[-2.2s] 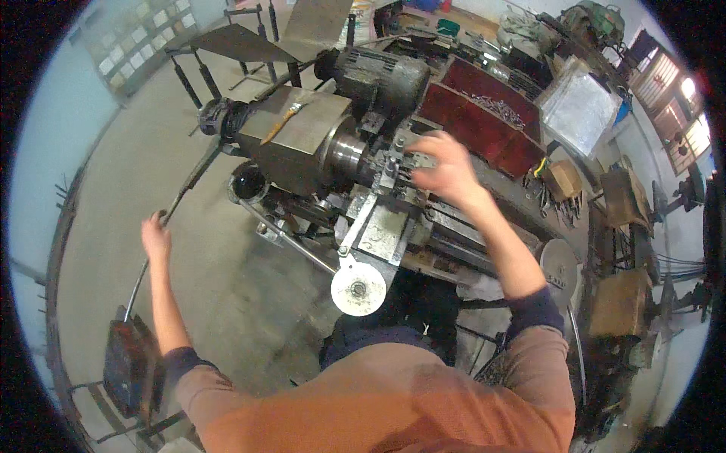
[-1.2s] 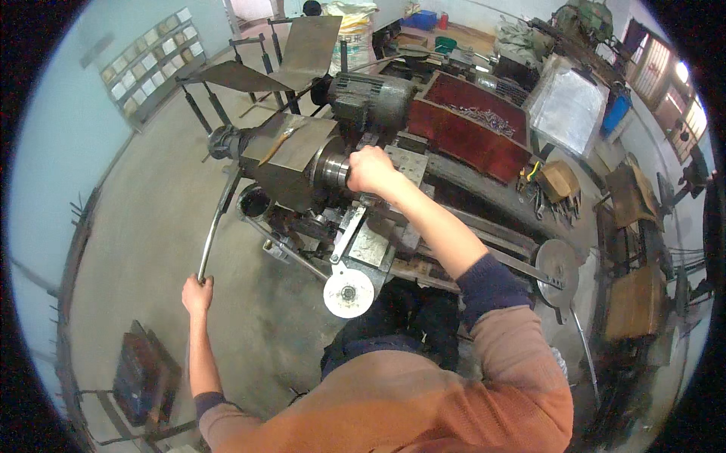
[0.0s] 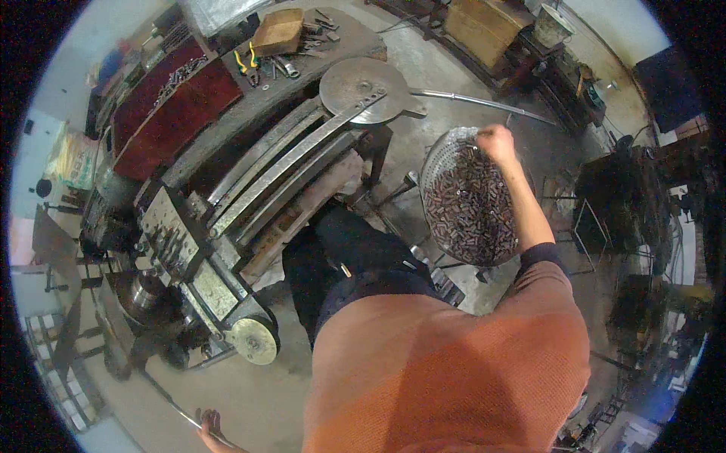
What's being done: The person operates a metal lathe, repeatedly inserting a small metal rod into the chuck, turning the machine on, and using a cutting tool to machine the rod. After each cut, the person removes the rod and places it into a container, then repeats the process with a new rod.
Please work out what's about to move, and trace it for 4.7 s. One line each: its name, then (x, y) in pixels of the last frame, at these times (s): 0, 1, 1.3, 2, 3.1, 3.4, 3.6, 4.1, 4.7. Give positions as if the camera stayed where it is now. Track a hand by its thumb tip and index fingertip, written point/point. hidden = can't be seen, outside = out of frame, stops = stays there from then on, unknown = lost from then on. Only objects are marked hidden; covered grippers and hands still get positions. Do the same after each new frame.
long steel chuck clamping lever: (176, 408) (177, 402) (178, 416) (178, 416) (190, 428) (189, 419) (179, 433) (181, 436) (169, 430)
small metal rod: hidden (453, 146) (283, 208) (199, 287) hidden hidden hidden hidden (161, 250)
left hand: (205, 419)/(194, 410) (208, 420)/(193, 418) (181, 326)/(167, 316) (204, 286)/(210, 284) (219, 442)/(216, 443) (223, 430)/(221, 433) (199, 448)/(199, 447) (206, 445)/(203, 446) (215, 346)/(211, 350)
right hand: (479, 139)/(480, 132) (454, 155)/(451, 145) (319, 223)/(288, 205) (235, 292)/(209, 295) (163, 250)/(159, 246) (158, 250)/(155, 241) (160, 251)/(160, 242) (159, 254)/(158, 245) (245, 168)/(224, 162)

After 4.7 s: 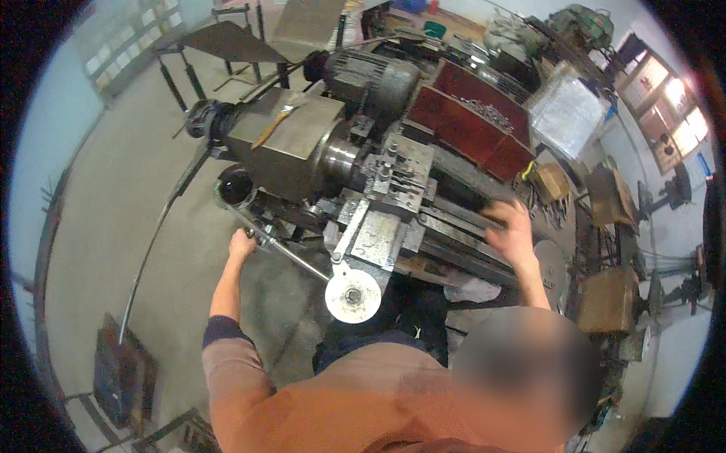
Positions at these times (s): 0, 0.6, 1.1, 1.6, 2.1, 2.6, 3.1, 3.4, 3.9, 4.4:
cross-slide lever with white disc: (289, 255) (289, 255) (297, 257) (298, 257) (296, 259) (285, 286) (279, 293) (280, 292) (274, 297) (285, 296)
carriage feed lever with gray disc: hidden (574, 324) (556, 330) (548, 331) (550, 325) (559, 321) (548, 332) (549, 326) (568, 310) (574, 321)
steel tool slide with cutters: (399, 172) (410, 179) (400, 174) (401, 175) (396, 174) (398, 187) (399, 188) (398, 187) (403, 190) (402, 193)
left hand: (254, 239)/(244, 234) (244, 232)/(242, 230) (251, 205)/(249, 203) (248, 202)/(249, 203) (243, 207)/(244, 210) (208, 262)/(206, 264) (203, 280)/(205, 279) (202, 277)/(202, 278) (194, 278)/(185, 277) (256, 231)/(248, 228)
right hand: (489, 232)/(487, 213) (575, 344)/(577, 342) (552, 358)/(557, 361) (539, 363)/(546, 366) (542, 348)/(553, 347) (560, 339)/(564, 342) (540, 356)/(546, 360) (541, 352)/(547, 358) (572, 324)/(579, 326) (522, 350)/(529, 344)

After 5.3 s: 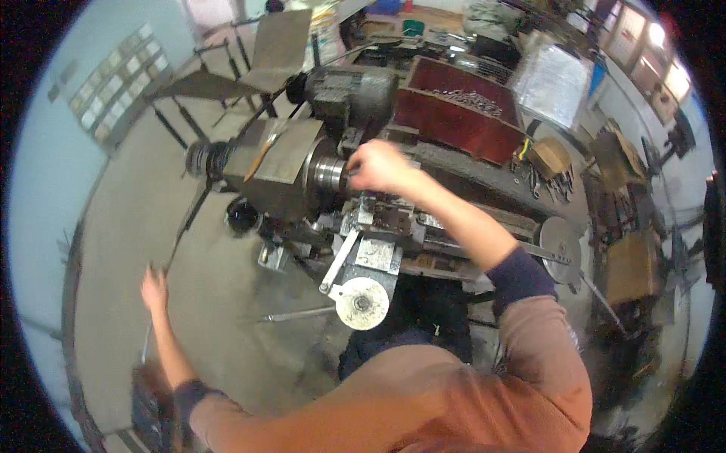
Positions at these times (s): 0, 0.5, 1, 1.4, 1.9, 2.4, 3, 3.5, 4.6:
long steel chuck clamping lever: (174, 251) (171, 252) (205, 261) (205, 283) (205, 283) (196, 280) (170, 251) (179, 257) (174, 263)
small metal rod: (351, 174) (337, 180) (320, 186) (304, 193) (347, 212) hidden hidden hidden (355, 174)
left hand: (161, 269)/(151, 265) (164, 280)/(152, 284) (210, 299)/(197, 305) (318, 199)/(334, 199) (343, 217)/(344, 228) (187, 290)/(181, 288) (155, 278)/(154, 278) (171, 290)/(168, 286) (239, 272)/(233, 262)
right hand: (359, 180)/(357, 169) (345, 180)/(348, 170) (354, 174)/(354, 164) (344, 234)/(332, 216) (365, 243)/(352, 233) (358, 177)/(357, 171) (358, 178)/(364, 172) (356, 177)/(360, 170) (590, 291)/(595, 279)

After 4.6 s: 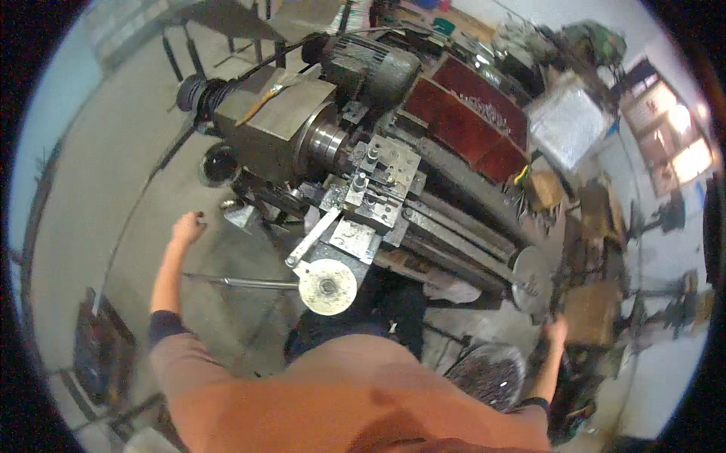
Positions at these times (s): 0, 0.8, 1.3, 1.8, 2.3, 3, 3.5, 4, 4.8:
cross-slide lever with white disc: (252, 283) (251, 279) (251, 278) (271, 251) (273, 244) (269, 249) (269, 240) stops
carriage feed lever with gray disc: (548, 319) (529, 334) (528, 331) (541, 325) (526, 334) (552, 324) stops
steel tool slide with cutters: (383, 183) (380, 180) (381, 178) (384, 168) (385, 166) (378, 167) (388, 167) stops
left hand: (200, 226)/(196, 215) (178, 237)/(175, 240) (172, 242)/(171, 244) (224, 199)/(226, 202) (229, 188)/(231, 190) (229, 191)/(229, 192) (211, 204)/(207, 203) (241, 205)/(233, 207) (156, 204)/(151, 195)
right hand: (545, 321)/(552, 312) (518, 356)/(525, 360) (521, 352)/(528, 355) (537, 339)/(542, 345) (520, 354)/(525, 358) (583, 331)/(583, 318) unknown

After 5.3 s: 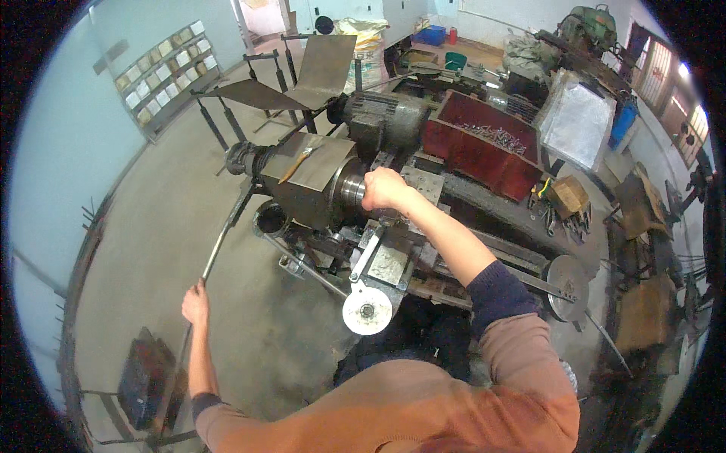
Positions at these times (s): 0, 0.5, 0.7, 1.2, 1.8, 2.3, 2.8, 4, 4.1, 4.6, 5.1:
long steel chuck clamping lever: (216, 251) (233, 256) (233, 256) (233, 256) (233, 256) (233, 256) (233, 256) (233, 256) (233, 256) (233, 256) (231, 234)
small metal rod: hidden (405, 228) (426, 271) (448, 271) (449, 264) (506, 146) hidden hidden hidden hidden hidden
small metal rod: hidden hidden hidden hidden hidden hidden (519, 356) (467, 274) (466, 273) (433, 260) hidden
left hand: (203, 280)/(200, 292) (279, 265)/(275, 254) (407, 274)/(412, 257) (443, 275)/(447, 267) (437, 269)/(441, 256) (340, 249)/(333, 238) (323, 252)/(317, 244) (448, 265)/(445, 262) (458, 271)/(450, 274) (420, 260)/(412, 262) (246, 236)/(242, 221)
right hand: (372, 204)/(375, 192) (428, 259)/(409, 239) (445, 304)/(431, 279) (463, 309)/(449, 281) (458, 299)/(451, 272) (500, 179)/(502, 150) (522, 361)/(530, 351) (476, 323)/(474, 283) (466, 315)/(462, 280) (446, 283)/(428, 268) (388, 206)/(383, 198)

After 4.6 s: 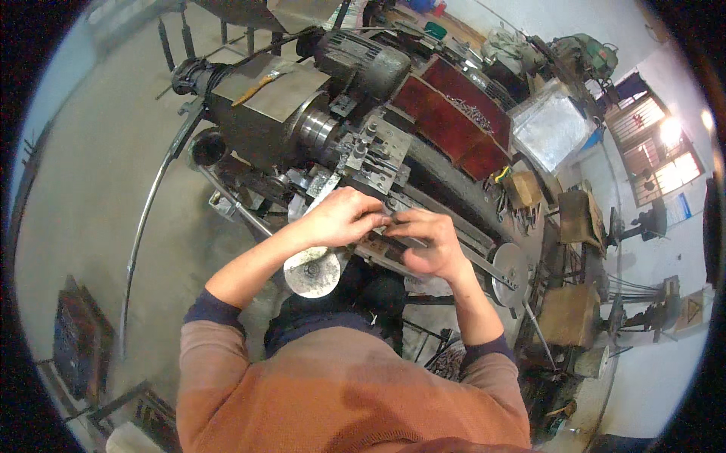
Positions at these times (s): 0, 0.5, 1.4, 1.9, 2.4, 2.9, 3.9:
long steel chuck clamping lever: (147, 210) (162, 165) (122, 168) (122, 181) stops
cross-slide lever with white disc: (244, 210) (244, 210) (244, 210) (244, 210) (244, 210) (258, 229) (246, 220)
carriage feed lever with gray disc: (535, 325) (535, 325) (535, 325) (535, 325) (529, 311) (517, 324) (514, 326)
small metal rod: (387, 222) hidden hidden (342, 143) (342, 143) hidden hidden
left hand: (384, 222)/(372, 222) (179, 169)/(177, 149) (103, 191)/(103, 187) (222, 200)/(215, 197) (198, 191)/(196, 186) (218, 168)/(216, 168) (210, 168)/(209, 172)
right hand: (408, 252)/(393, 233) (347, 155)/(342, 144) (342, 149)/(346, 144) (431, 195)/(426, 172) (527, 321)/(534, 315) (513, 343)/(518, 345) (509, 341)/(517, 346)

